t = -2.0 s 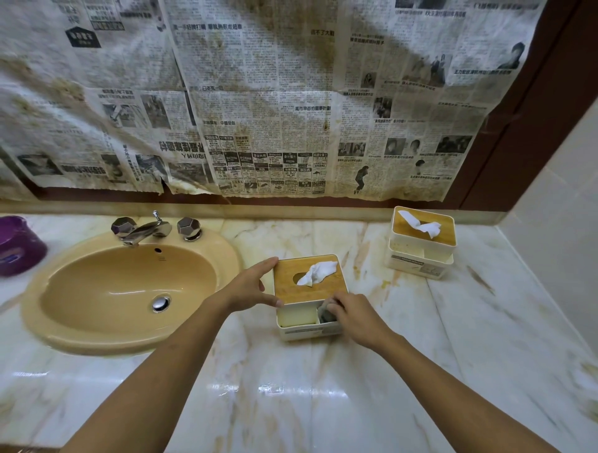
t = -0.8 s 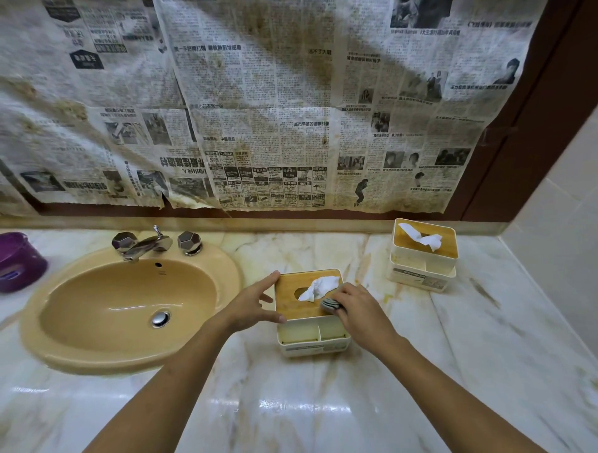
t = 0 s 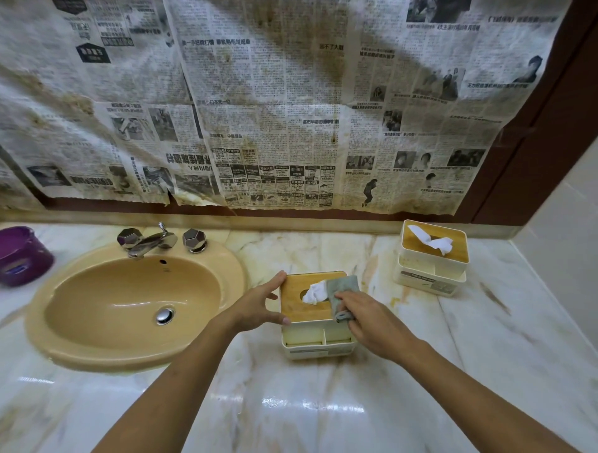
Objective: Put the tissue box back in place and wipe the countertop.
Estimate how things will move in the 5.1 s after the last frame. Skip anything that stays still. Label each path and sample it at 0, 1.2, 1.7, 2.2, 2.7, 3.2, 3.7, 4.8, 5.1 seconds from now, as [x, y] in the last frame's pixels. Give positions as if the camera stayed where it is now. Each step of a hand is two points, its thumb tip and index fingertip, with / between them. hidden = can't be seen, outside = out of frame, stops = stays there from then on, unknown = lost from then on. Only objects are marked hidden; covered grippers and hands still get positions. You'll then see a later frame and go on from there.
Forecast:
grey-green cloth: [343, 295] [378, 281] [366, 288] [368, 288] [372, 277] [336, 274] [297, 279] [289, 279] [316, 253]
left hand: [291, 323]/[284, 274] [325, 295]/[314, 283] [299, 284]/[310, 283] [309, 288]/[314, 287] [309, 307]/[322, 296] [280, 282]/[277, 276] [279, 291]/[278, 292] [286, 288]/[285, 291] [279, 292]/[282, 279]
right hand: [352, 316]/[340, 305] [391, 279]/[388, 276] [375, 287]/[371, 284] [378, 284]/[373, 281] [384, 275]/[381, 271] [345, 275]/[340, 275] [306, 277]/[299, 280] [297, 278]/[289, 279] [326, 245]/[320, 246]

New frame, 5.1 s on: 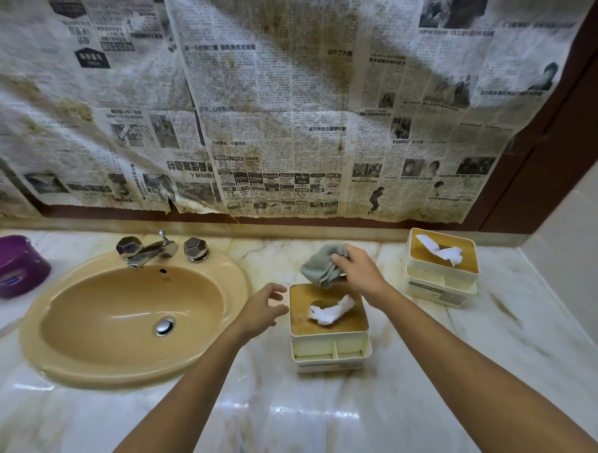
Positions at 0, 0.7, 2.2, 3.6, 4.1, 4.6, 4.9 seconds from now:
white tissue box with wooden lid: [329, 327] [329, 327] [339, 316] [341, 317] [340, 321] [323, 337] [326, 341]
grey-green cloth: [323, 265] [381, 282] [365, 321] [393, 307] [405, 306] [402, 304] [395, 300]
left hand: [285, 306]/[287, 291] [298, 339]/[304, 287] [309, 296]/[314, 278] [324, 300]/[305, 286] [327, 301]/[303, 285] [317, 311]/[328, 281] [322, 312]/[340, 287]
right hand: [334, 257]/[328, 257] [395, 275]/[388, 271] [359, 338]/[350, 323] [409, 298]/[403, 297] [417, 297]/[412, 291] [412, 295]/[406, 292] [408, 291]/[401, 288]

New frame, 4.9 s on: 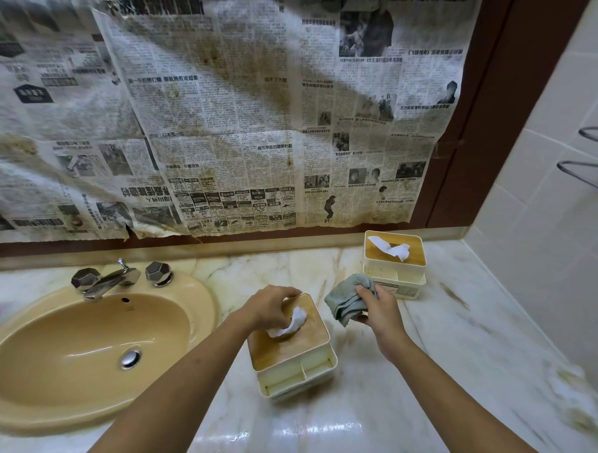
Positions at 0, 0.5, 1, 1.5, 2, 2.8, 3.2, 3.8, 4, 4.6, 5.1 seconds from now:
grey-green cloth: [349, 298] [345, 294] [335, 274] [322, 256] [342, 240] [306, 266] [258, 264] [254, 290] [247, 271] [239, 284] [236, 335]
left hand: [284, 318]/[300, 293] [298, 305]/[302, 291] [311, 271]/[311, 274] [299, 259]/[309, 254] [326, 246]/[323, 241] [285, 255]/[275, 244] [238, 265]/[235, 252] [214, 283]/[211, 270] [212, 283]/[211, 271] [208, 285]/[209, 275] [208, 285]/[211, 277]
right hand: [359, 288]/[353, 286] [356, 285]/[349, 279] [344, 266]/[337, 255] [336, 265]/[342, 218] [341, 237]/[333, 162] [320, 255]/[322, 236] [276, 258]/[268, 249] [256, 299]/[245, 284] [245, 281]/[241, 264] [239, 294]/[232, 287] [250, 330]/[234, 336]

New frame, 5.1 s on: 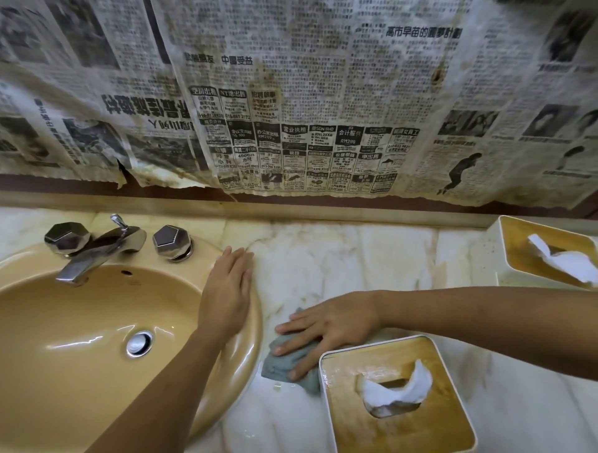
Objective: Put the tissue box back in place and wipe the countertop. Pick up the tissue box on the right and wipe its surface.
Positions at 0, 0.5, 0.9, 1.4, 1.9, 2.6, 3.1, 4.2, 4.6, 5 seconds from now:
white tissue box with wooden lid: [394, 403] [394, 403] [394, 403] [394, 403] [394, 403] [394, 403] [394, 403] [394, 403] [394, 428] [373, 403]
grey-green cloth: [292, 360] [310, 256] [327, 247] [283, 343] [293, 267] [282, 306] [347, 276] [473, 423] [469, 430] [469, 430]
left hand: [246, 271]/[249, 255] [245, 270]/[249, 254] [245, 271]/[249, 255] [245, 269]/[247, 253] [244, 270]/[245, 252] [244, 270]/[245, 251] [246, 277]/[248, 269] [310, 363]/[312, 365] [328, 394]/[332, 391] [310, 383]/[321, 369]
right hand: [312, 355]/[287, 359] [312, 261]/[301, 244] [331, 249]/[325, 237] [298, 338]/[285, 336] [304, 279]/[288, 270] [294, 310]/[276, 308] [365, 289]/[351, 281] [497, 397]/[482, 384] [468, 397]/[444, 385] [446, 394]/[428, 368]

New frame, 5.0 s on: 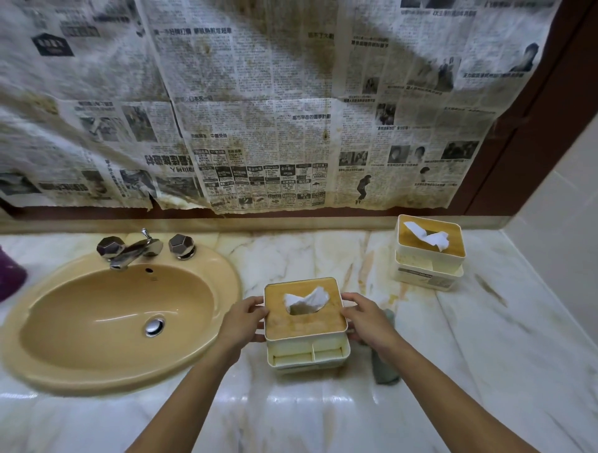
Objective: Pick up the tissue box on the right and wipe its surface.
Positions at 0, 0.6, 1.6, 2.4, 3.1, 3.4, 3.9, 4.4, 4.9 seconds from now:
white tissue box with wooden lid: [306, 324] [272, 248] [266, 247] stops
white tissue box with wooden lid: [429, 251] [429, 251] [429, 251] [429, 251] [429, 251] [427, 250] [415, 242] [344, 282] [316, 313]
left hand: [264, 309]/[272, 303] [239, 236]/[245, 232] [234, 239]/[241, 236] [326, 271]/[329, 273] [398, 234]/[396, 236] [406, 229]/[411, 234] [383, 219]/[396, 222] [301, 268]/[312, 265] [270, 310]/[282, 303]
right hand: [344, 309]/[335, 297] [300, 241]/[291, 231] [293, 242]/[292, 232] [408, 277]/[396, 272] [475, 249]/[472, 245] [469, 249]/[462, 253] [459, 238]/[445, 244] [388, 272]/[374, 279] [361, 311]/[343, 305]

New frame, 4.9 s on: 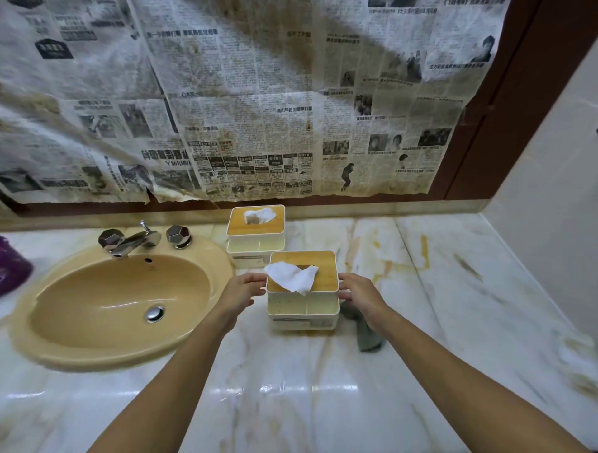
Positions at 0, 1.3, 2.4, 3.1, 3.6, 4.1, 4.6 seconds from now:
grey-green cloth: [366, 331] [376, 332] [376, 346] [385, 306] [373, 284] [383, 306] [355, 330]
left hand: [260, 287]/[271, 281] [370, 340]/[363, 337] [371, 344]/[366, 324] [380, 282]/[388, 279] [343, 246]/[340, 255] [311, 264]/[300, 273] [316, 276]/[313, 284]
right hand: [344, 285]/[327, 281] [392, 342]/[401, 336] [396, 342]/[392, 319] [395, 295]/[387, 273] [388, 270]/[378, 271] [395, 286]/[386, 286] [368, 313]/[356, 317]

